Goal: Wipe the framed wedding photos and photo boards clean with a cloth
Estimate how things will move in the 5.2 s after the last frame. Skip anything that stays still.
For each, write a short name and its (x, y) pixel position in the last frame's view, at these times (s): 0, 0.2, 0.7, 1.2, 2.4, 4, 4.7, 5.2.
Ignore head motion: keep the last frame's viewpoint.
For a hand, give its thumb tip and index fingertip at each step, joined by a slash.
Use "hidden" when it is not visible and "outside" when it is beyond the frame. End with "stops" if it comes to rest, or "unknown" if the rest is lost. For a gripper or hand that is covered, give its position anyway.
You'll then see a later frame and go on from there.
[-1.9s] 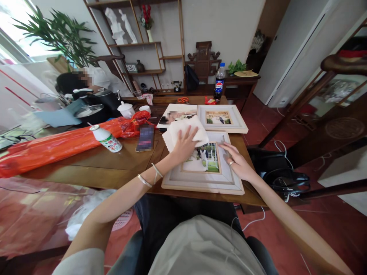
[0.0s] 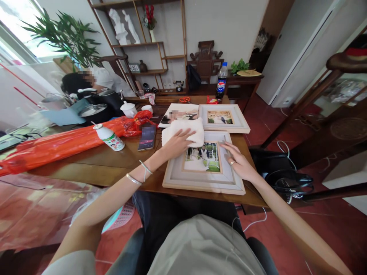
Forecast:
white cleaning cloth: (183, 134) (183, 152) (185, 149) (196, 152) (211, 174) hidden (174, 175) (175, 143)
left hand: (187, 146)/(194, 143) (190, 164)/(196, 162) (192, 163)/(199, 160) (203, 167)/(209, 164) (222, 194)/(224, 191) unknown

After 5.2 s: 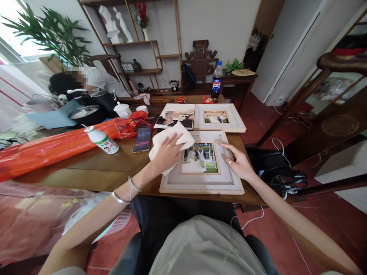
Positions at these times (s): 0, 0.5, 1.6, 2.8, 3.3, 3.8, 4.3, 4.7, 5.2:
white cleaning cloth: (171, 144) (178, 173) (177, 157) (183, 162) (176, 140) (197, 186) (180, 139) (182, 176) (192, 139)
left hand: (181, 150)/(186, 144) (188, 189)/(194, 187) (193, 174)/(192, 167) (196, 178)/(197, 176) (185, 151)/(190, 148) (206, 207)/(209, 204) (187, 151)/(191, 148) (191, 189)/(195, 185) (202, 152)/(205, 149)

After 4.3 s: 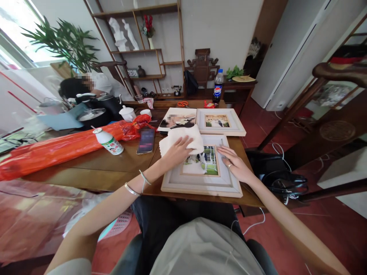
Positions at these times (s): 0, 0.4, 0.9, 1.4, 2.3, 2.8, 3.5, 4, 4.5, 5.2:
white cleaning cloth: (182, 142) (184, 178) (194, 142) (208, 176) (198, 138) (173, 157) (177, 140) (175, 150) (181, 134) (180, 175)
left hand: (188, 154)/(193, 151) (192, 190)/(196, 186) (203, 154)/(206, 152) (221, 194)/(220, 190) (199, 147)/(208, 149) (176, 171)/(188, 167) (176, 150)/(188, 149) (175, 165)/(184, 166) (180, 147)/(185, 144) (187, 195)/(194, 188)

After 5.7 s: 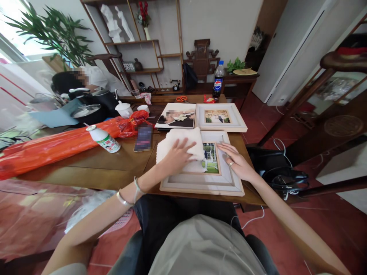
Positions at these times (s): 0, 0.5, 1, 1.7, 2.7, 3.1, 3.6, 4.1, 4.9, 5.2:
white cleaning cloth: (181, 147) (179, 156) (183, 161) (188, 138) (195, 145) (211, 180) (192, 147) (206, 136) (175, 176) (175, 155)
left hand: (194, 162)/(194, 159) (193, 169)/(192, 166) (199, 176)/(198, 174) (202, 150)/(201, 148) (207, 156)/(207, 154) (230, 203)/(226, 197) (205, 159)/(206, 156) (215, 147)/(218, 147) (186, 192)/(192, 188) (182, 166)/(188, 161)

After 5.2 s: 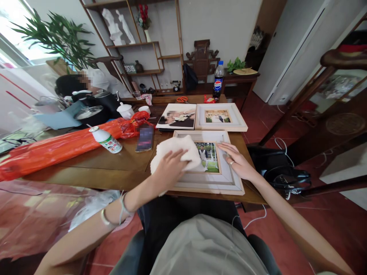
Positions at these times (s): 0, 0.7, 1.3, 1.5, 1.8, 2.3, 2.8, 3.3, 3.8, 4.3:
white cleaning cloth: (175, 155) (181, 171) (179, 142) (181, 162) (181, 161) (180, 143) (181, 165) (186, 144) (195, 165) (194, 145)
left hand: (183, 166)/(189, 161) (192, 192)/(195, 188) (188, 154)/(191, 151) (190, 177)/(193, 173) (189, 177)/(192, 173) (188, 157)/(192, 155) (194, 181)/(196, 176) (196, 158)/(200, 155) (206, 183)/(209, 179) (207, 158)/(210, 155)

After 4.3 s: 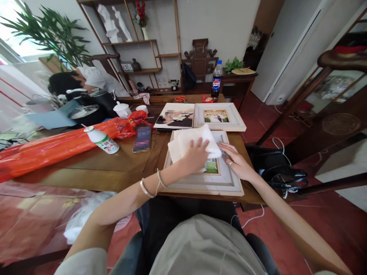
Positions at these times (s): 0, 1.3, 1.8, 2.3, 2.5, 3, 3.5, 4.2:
white cleaning cloth: (193, 145) (199, 138) (179, 163) (204, 149) (195, 142) (212, 150) (185, 154) (159, 152)
white framed wedding photo of couple in green garden: (201, 161) (201, 161) (201, 161) (201, 161) (201, 161) (203, 161) (203, 161) (215, 163)
left hand: (206, 158)/(209, 156) (204, 148)/(213, 146) (187, 178)/(195, 176) (216, 166)/(219, 162) (202, 152)/(207, 151) (222, 167)/(224, 166) (178, 171)/(188, 175) (159, 165)/(167, 156)
right hand: (225, 158)/(216, 147) (226, 157)/(216, 146) (226, 156)/(216, 146) (228, 152)/(223, 140) (225, 153)/(225, 138) (239, 144)/(231, 137) (227, 150)/(227, 140) (242, 163)/(247, 151)

